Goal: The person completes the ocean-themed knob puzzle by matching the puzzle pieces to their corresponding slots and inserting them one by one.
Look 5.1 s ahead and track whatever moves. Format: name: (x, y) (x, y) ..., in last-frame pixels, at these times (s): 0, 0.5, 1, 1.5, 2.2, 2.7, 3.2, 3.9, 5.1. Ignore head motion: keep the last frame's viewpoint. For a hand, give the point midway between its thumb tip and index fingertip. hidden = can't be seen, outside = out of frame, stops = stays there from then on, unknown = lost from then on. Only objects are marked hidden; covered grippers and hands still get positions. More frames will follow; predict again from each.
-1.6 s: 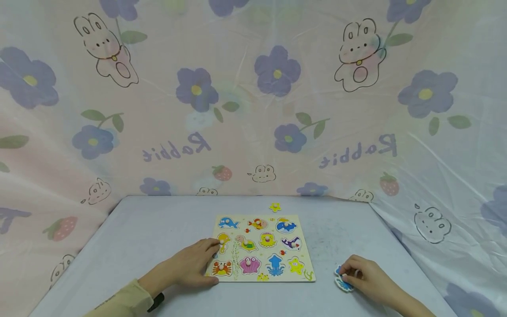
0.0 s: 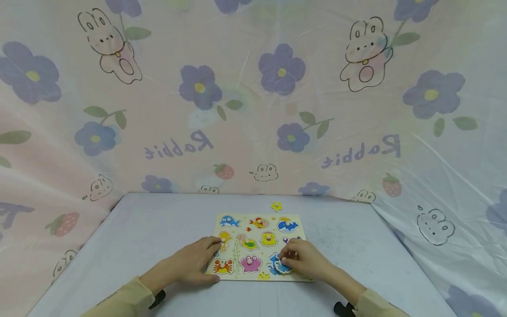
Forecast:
right hand: (283, 264) (275, 263) (275, 265) (274, 266) (277, 251) (282, 224) (281, 210) (278, 206) (282, 208)

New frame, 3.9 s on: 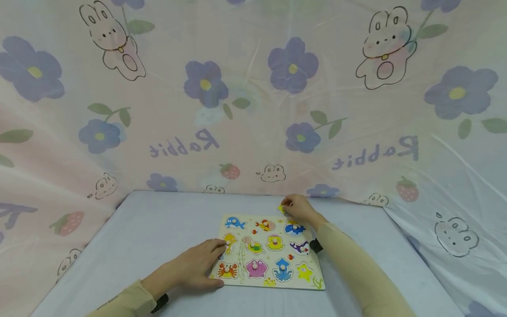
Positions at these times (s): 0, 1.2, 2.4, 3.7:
yellow starfish puzzle piece: (283, 209) (286, 212) (307, 262) (306, 274)
right hand: (285, 208) (289, 211) (306, 259) (304, 276)

